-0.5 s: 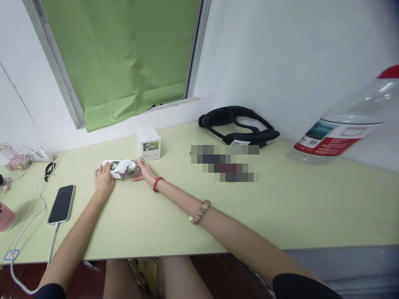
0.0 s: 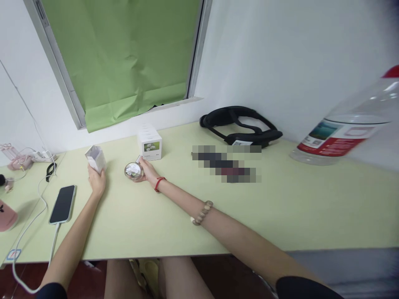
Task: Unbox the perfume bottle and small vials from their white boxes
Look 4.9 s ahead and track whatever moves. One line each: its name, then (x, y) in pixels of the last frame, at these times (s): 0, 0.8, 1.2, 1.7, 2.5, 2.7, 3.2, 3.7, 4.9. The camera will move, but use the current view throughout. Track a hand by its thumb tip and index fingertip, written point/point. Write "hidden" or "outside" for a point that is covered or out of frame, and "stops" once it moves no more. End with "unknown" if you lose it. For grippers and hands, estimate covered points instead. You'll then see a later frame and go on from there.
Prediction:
small white perfume box: (95, 159) (108, 166) (103, 164) (91, 164) (85, 166) stops
silver perfume cap: (140, 159) (134, 158) (135, 159) (132, 159) (126, 161) (126, 160) (130, 163) stops
left hand: (102, 169)/(90, 161) (131, 179)/(129, 179) (123, 173)/(119, 165) (112, 168)/(100, 161) (127, 174)/(123, 168) (124, 173)/(122, 167) (127, 175)/(126, 168) stops
right hand: (137, 155)/(134, 163) (132, 159)/(131, 162) (132, 160)/(131, 162) (129, 163)/(132, 164) (128, 164)/(128, 164) (129, 165)/(128, 163) (127, 168)/(129, 167) (128, 166)/(130, 166) (131, 165)/(128, 163)

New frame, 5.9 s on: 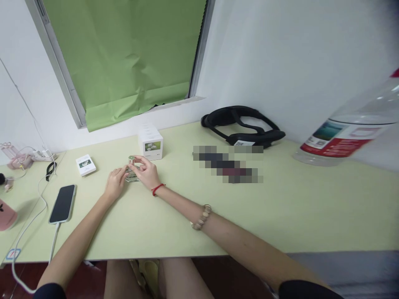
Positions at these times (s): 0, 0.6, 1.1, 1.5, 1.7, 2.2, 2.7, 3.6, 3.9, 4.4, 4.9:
round glass perfume bottle: (131, 174) (131, 173) (118, 170) (116, 168) (117, 170) (117, 169) (119, 172) (116, 169) stops
silver perfume cap: (132, 159) (135, 158) (135, 167) (135, 169) (134, 170) (135, 169) hidden hidden (135, 168) stops
small silver spray nozzle: hidden (129, 163) (115, 160) (112, 160) (113, 160) (113, 158) (129, 181) (176, 249) (176, 249) (153, 213) (139, 190)
left hand: (127, 173)/(129, 167) (124, 172)/(126, 166) (112, 170)/(113, 165) (121, 171)/(120, 162) (120, 171)/(118, 161) (119, 171)/(117, 158) (125, 176)/(124, 162) (141, 185)/(145, 176) (125, 174)/(126, 165) (125, 174)/(127, 167) (123, 172)/(122, 164)
right hand: (129, 165)/(131, 158) (131, 161)/(134, 158) (135, 168)/(135, 166) (136, 171)/(135, 168) (136, 171)/(135, 165) (136, 170)/(135, 165) (126, 175)/(124, 166) unknown

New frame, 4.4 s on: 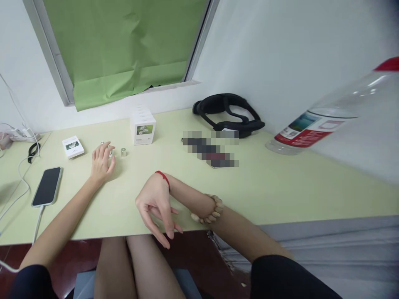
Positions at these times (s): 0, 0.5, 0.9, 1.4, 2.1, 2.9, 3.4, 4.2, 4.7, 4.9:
small silver spray nozzle: (138, 194) (126, 174) (119, 161) (120, 158) (120, 157) (117, 157) (118, 157) (118, 156) (121, 153) (120, 156)
left hand: (113, 157)/(115, 150) (111, 155)/(111, 147) (102, 152)/(97, 147) (118, 162)/(118, 157) (123, 166)/(123, 163) (119, 161)/(118, 158) stops
right hand: (160, 230)/(149, 227) (129, 205)/(123, 202) (120, 163)/(116, 160) (121, 159)/(121, 155) (120, 158)/(118, 156) (119, 158)/(116, 156) (118, 157)/(115, 153) (120, 154)/(116, 154) (122, 150)/(120, 151) (119, 158)/(119, 156)

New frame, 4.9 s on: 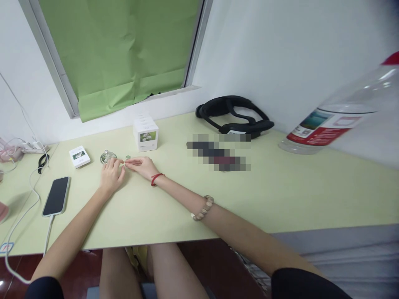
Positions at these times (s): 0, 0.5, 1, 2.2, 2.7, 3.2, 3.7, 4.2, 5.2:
left hand: (123, 167)/(123, 164) (120, 167)/(118, 168) (112, 170)/(108, 171) (121, 173)/(120, 173) (128, 176)/(126, 182) (130, 177)/(128, 183) (131, 177)/(129, 182) (131, 177)/(129, 183) (124, 172)/(123, 175)
right hand: (125, 166)/(125, 164) (126, 171)/(128, 170) (126, 172)/(129, 172) (118, 169)/(112, 161) (68, 196)/(54, 193) (71, 200)/(63, 198) (75, 200)/(67, 203) (73, 198)/(68, 199) (79, 196)/(79, 195)

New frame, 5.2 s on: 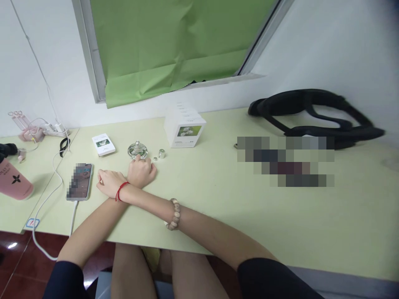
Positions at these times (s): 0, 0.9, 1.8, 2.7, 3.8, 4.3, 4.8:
left hand: (151, 164)/(148, 167) (149, 160)/(149, 149) (158, 165)/(160, 155) (159, 168)/(158, 164) (150, 163)/(155, 160) (150, 162)/(155, 161) (156, 166)/(156, 161)
right hand: (100, 183)/(99, 182) (99, 186)/(99, 185) (98, 185)/(98, 185) (96, 187)/(95, 184) (142, 149)/(135, 146) (163, 154)/(157, 148) (163, 154)/(156, 148)

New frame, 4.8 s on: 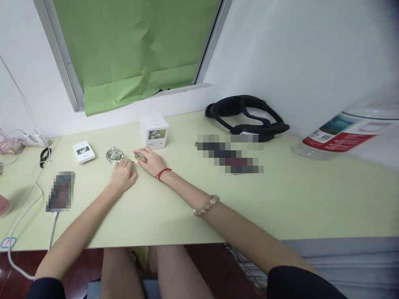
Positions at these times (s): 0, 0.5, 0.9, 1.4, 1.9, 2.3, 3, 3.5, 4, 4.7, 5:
left hand: (134, 171)/(134, 165) (132, 169)/(134, 167) (117, 160)/(107, 149) (118, 161)/(113, 150) (122, 163)/(122, 158) (120, 161)/(122, 158) (120, 163)/(121, 159) (94, 160)/(94, 158) (94, 161)/(93, 159) (95, 162)/(93, 156) (81, 177)/(63, 172)
right hand: (139, 159)/(133, 154) (141, 156)/(136, 152) (135, 163)/(126, 157) (135, 164)/(128, 159) (140, 155)/(135, 151) (139, 155)/(134, 152) (140, 159)/(137, 149) (139, 161)/(137, 152) (139, 161)/(137, 154) (139, 162)/(139, 149) (140, 161)/(143, 149)

